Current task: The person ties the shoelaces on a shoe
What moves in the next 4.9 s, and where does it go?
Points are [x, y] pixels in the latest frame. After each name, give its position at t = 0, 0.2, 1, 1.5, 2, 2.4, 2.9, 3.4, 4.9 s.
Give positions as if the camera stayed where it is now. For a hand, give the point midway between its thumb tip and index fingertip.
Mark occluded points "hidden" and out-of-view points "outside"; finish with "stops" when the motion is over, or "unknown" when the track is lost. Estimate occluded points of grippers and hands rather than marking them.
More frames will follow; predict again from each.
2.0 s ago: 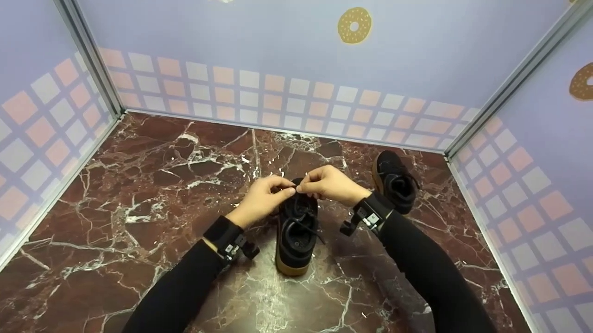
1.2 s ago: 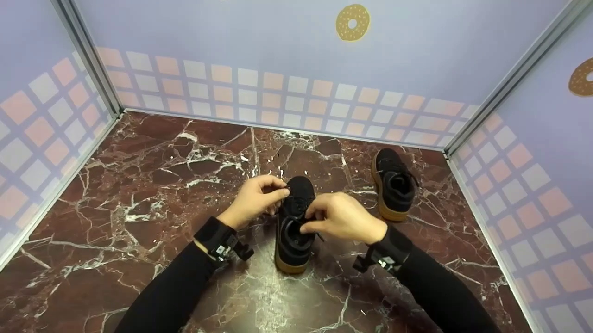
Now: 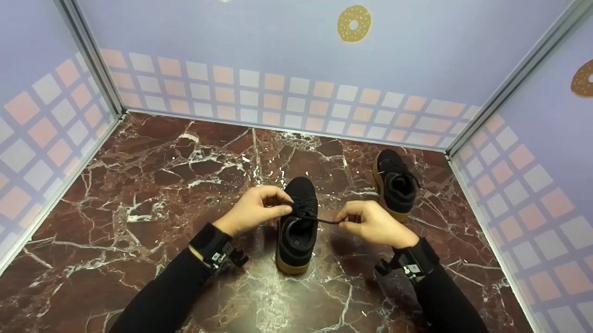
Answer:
right hand: [335, 220] [328, 220] [329, 218] [319, 201] [312, 196] [312, 196] [315, 198] [309, 204] [310, 208]

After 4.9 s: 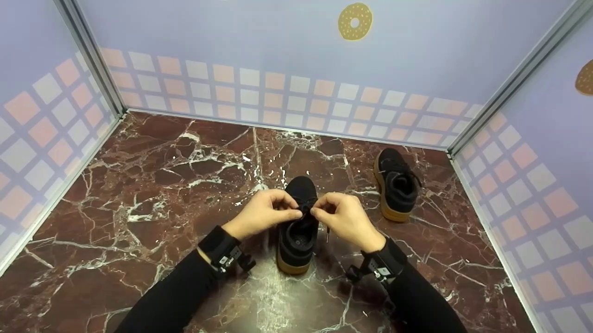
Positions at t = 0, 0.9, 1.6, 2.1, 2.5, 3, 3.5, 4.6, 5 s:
right hand: [311, 207] [308, 210] [310, 207] [310, 208] [308, 207] [310, 212] [309, 209] [301, 198] [305, 196]

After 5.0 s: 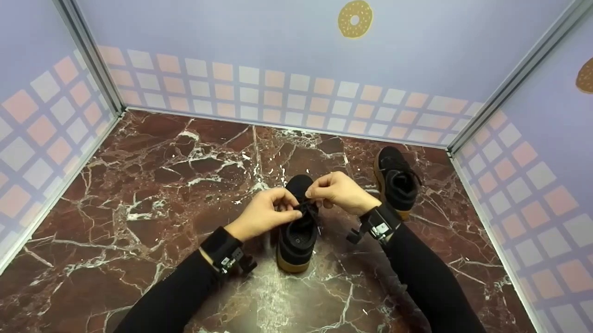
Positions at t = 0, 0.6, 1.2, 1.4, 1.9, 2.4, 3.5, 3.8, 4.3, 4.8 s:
left hand: [296, 208] [284, 211] [282, 206] [281, 205] [289, 202] [285, 203] [284, 204] [283, 198] [297, 184] [309, 188]
right hand: [305, 194] [311, 193] [307, 197] [308, 197] [308, 198] [312, 198] [318, 196] [318, 185] [328, 181] [330, 180]

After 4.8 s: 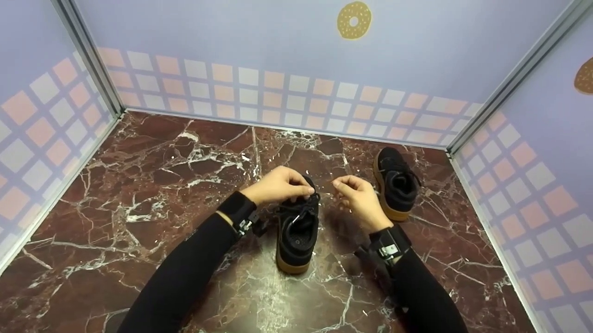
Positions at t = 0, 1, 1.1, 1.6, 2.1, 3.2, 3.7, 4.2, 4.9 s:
left hand: [308, 190] [299, 186] [299, 186] [299, 186] [297, 189] [282, 198] [286, 200] [288, 204] [287, 207]
right hand: [330, 181] [314, 193] [305, 199] [283, 204] [301, 216] [336, 221] [327, 212] [318, 207] [334, 212]

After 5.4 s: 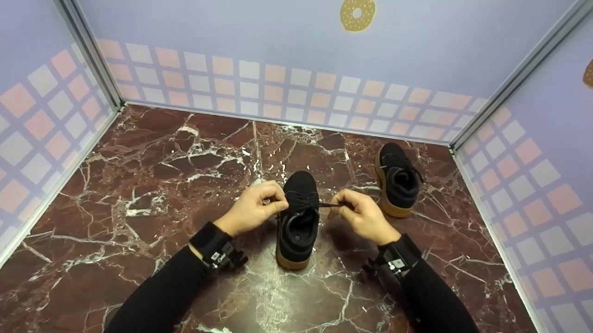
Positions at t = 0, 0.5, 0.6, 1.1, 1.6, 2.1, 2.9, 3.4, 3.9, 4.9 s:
right hand: [332, 206] [320, 211] [317, 211] [321, 206] [325, 197] [324, 201] [331, 205] [328, 200] [333, 210] [330, 200]

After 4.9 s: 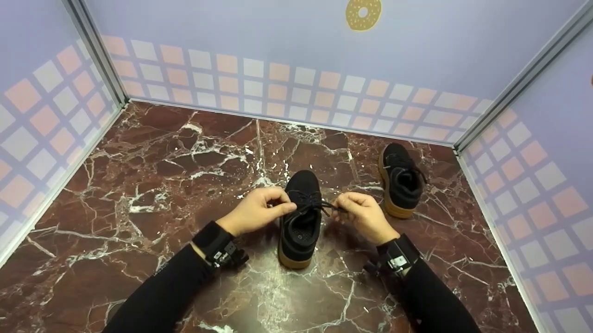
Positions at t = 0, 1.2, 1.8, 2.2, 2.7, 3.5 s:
black sneaker with tan sole: [300, 221] [300, 221] [301, 221] [301, 221] [329, 191] [362, 170]
black shoelace: [308, 203] [307, 203] [307, 203] [307, 203] [335, 176] [367, 156]
left hand: [290, 206] [280, 199] [286, 229] [285, 222] [316, 192] [350, 166]
right hand: [333, 200] [335, 194] [315, 231] [317, 227] [343, 194] [379, 174]

